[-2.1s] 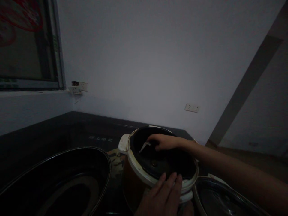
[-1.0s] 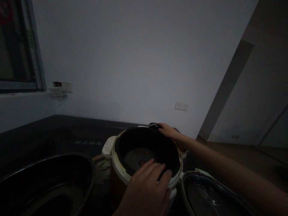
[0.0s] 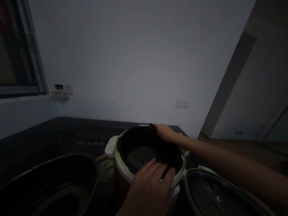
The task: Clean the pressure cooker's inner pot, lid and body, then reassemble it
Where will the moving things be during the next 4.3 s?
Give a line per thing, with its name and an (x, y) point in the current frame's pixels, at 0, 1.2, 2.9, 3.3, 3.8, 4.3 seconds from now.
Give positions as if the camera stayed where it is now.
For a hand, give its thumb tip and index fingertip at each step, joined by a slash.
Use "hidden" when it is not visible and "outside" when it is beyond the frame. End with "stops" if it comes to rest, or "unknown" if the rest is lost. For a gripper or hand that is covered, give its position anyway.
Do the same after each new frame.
black cleaning cloth with white trim: (153, 128) (150, 127) (133, 127) (133, 128) (130, 129) (114, 142)
gold and white pressure cooker body: (148, 168) (146, 168) hidden (153, 167) (153, 171) (154, 173)
right hand: (156, 130)/(152, 129) (152, 130)/(147, 128) (133, 125)/(131, 126) (135, 128)/(129, 127) (127, 131)/(123, 129) (113, 149)/(104, 146)

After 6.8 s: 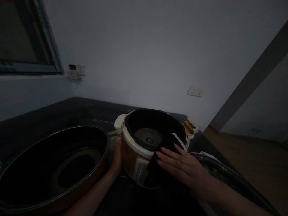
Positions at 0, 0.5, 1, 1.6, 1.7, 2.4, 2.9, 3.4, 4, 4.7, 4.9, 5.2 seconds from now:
black cleaning cloth with white trim: (164, 161) (123, 143) (161, 161) (186, 134) (182, 132) (171, 119) (165, 114) (177, 124) (179, 157) (203, 188) (199, 172) (193, 145)
gold and white pressure cooker body: (152, 148) (149, 146) (146, 144) (145, 150) (145, 149) (146, 149) (146, 148) (145, 148) (144, 146) (145, 144) stops
right hand: (174, 177)/(157, 162) (118, 142)/(116, 132) (168, 176)/(152, 159) (185, 141)/(182, 126) (181, 136)/(177, 123) (169, 117)/(166, 115) (162, 114)/(162, 113) (176, 129)/(172, 119) (177, 174)/(173, 147) (197, 200)/(194, 177) unknown

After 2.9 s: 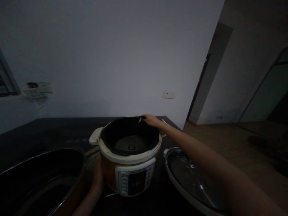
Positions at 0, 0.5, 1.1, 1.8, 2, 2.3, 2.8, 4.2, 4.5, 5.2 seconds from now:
black cleaning cloth with white trim: (143, 119) (152, 127) (152, 155) (176, 176) (172, 163) (166, 141) (164, 146) (124, 191) (130, 177) (119, 187)
gold and white pressure cooker body: (130, 157) (129, 157) (128, 155) (129, 153) (129, 153) (131, 153) (131, 153) (134, 150) (134, 151) (136, 151)
right hand: (140, 120)/(140, 119) (152, 131)/(148, 123) (154, 171)/(146, 148) (172, 188)/(170, 170) unknown

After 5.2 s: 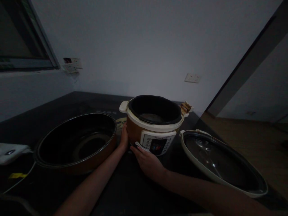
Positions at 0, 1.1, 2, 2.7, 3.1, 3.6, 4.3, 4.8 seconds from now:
black cleaning cloth with white trim: (140, 148) (156, 129) (148, 152) (149, 143) (148, 140) (153, 150) (157, 140) (164, 140)
left hand: (125, 124)/(130, 122) (128, 126)/(124, 117) (178, 124)/(168, 122) (168, 120)/(160, 120) (168, 119)/(159, 121) (169, 119)/(160, 120) (168, 117)/(159, 120) (166, 113)/(158, 117)
right hand: (138, 161)/(134, 153) (155, 137)/(145, 124) (151, 165)/(144, 161) (150, 158)/(140, 152) (149, 149)/(138, 145) (157, 161)/(147, 159) (163, 147)/(153, 140) (154, 142)/(168, 129)

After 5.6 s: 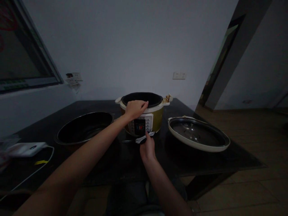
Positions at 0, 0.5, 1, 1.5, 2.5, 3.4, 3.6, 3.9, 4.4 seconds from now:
black cleaning cloth with white trim: (144, 138) (150, 119) (148, 130) (152, 115) (154, 118) (157, 118) (161, 114) (161, 113) (162, 111)
left hand: (148, 102)/(144, 109) (148, 101)/(144, 109) (148, 101)/(144, 108) (148, 100)/(145, 107) (147, 100)/(144, 107) (148, 101)/(145, 107) (149, 101)/(145, 108) (149, 103)/(146, 108) (159, 103)/(151, 107)
right hand: (146, 132)/(149, 125) (140, 122)/(154, 113) (139, 133)/(150, 124) (139, 116)/(154, 108) (145, 117)/(156, 110) (150, 116)/(159, 111) (158, 111)/(164, 107) (163, 121)/(163, 118) (157, 116)/(159, 107)

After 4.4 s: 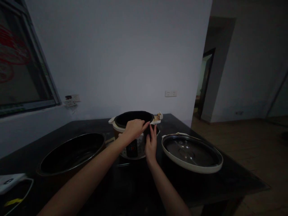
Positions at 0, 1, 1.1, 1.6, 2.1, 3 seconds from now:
left hand: (149, 123)/(143, 127) (145, 123)/(140, 126) (144, 123)/(140, 127) (140, 125)/(136, 129) (138, 126)/(133, 130) (137, 126)/(133, 131)
right hand: (148, 136)/(150, 126) (154, 129)/(155, 125) (153, 130)/(155, 126) (149, 133)/(152, 128) (151, 130)/(153, 125) (155, 132)/(156, 128)

